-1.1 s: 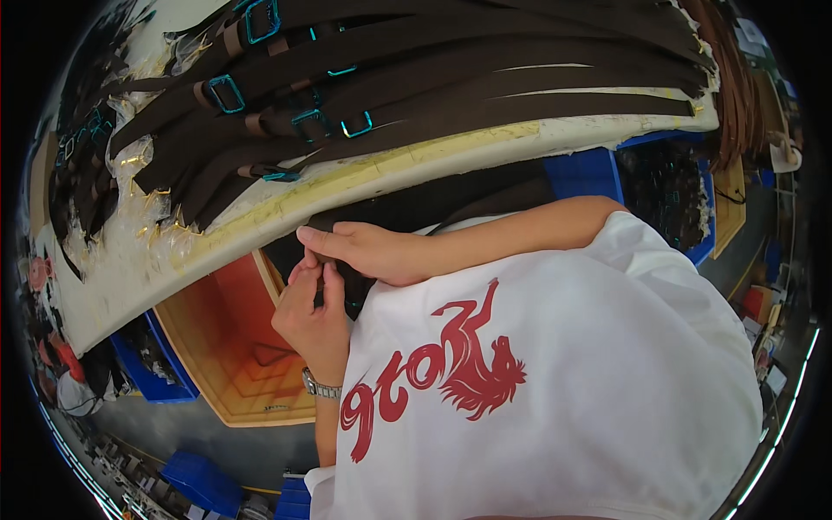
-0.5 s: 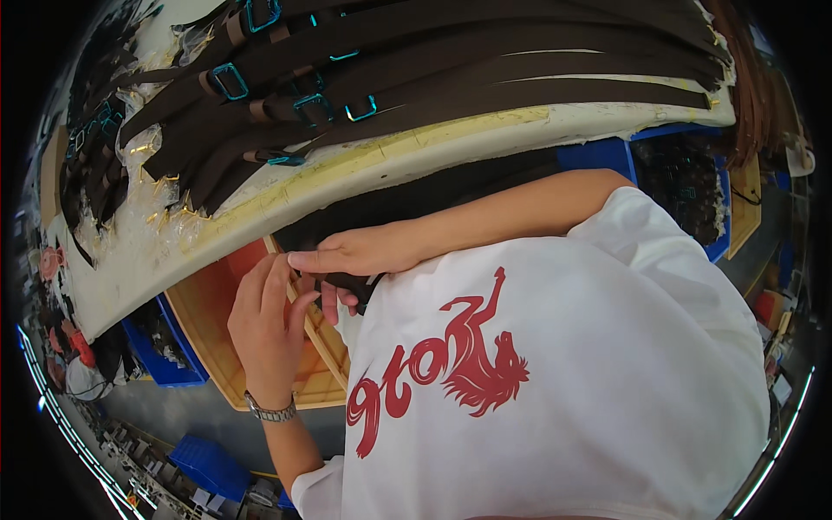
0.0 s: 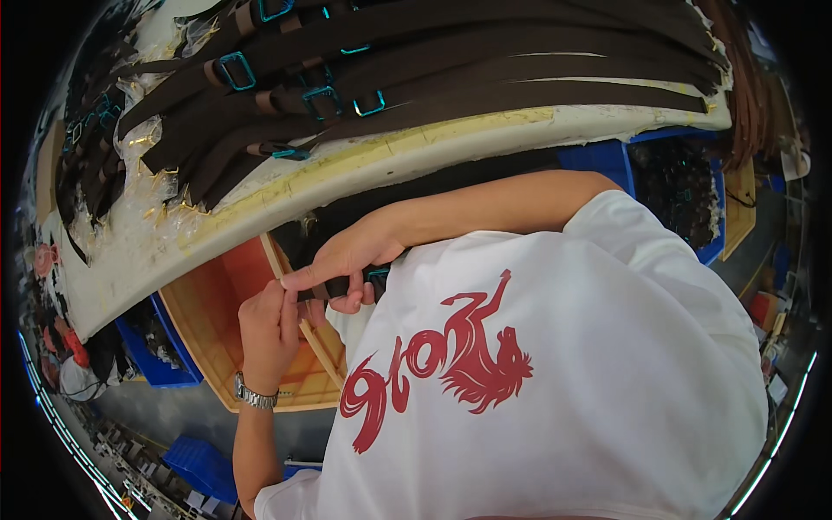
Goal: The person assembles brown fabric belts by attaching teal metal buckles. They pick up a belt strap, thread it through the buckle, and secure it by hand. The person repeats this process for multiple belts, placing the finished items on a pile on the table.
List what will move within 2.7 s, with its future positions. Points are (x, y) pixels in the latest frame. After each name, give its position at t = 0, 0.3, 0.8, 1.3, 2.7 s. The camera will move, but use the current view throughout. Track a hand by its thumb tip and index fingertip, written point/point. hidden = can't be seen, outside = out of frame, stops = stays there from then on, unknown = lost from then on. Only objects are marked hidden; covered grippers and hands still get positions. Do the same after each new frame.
brown fabric belt with teal buckle: (334, 286) (302, 290) (315, 296) (348, 309) (380, 284)
left hand: (299, 291)/(291, 291) (252, 305)/(274, 324) (268, 327)/(297, 341) (263, 351)/(301, 321) (346, 316)/(349, 290)
right hand: (281, 285)/(333, 324) (341, 300)/(309, 265) (351, 287)/(330, 268) (384, 305)/(363, 286) (412, 309)/(365, 280)

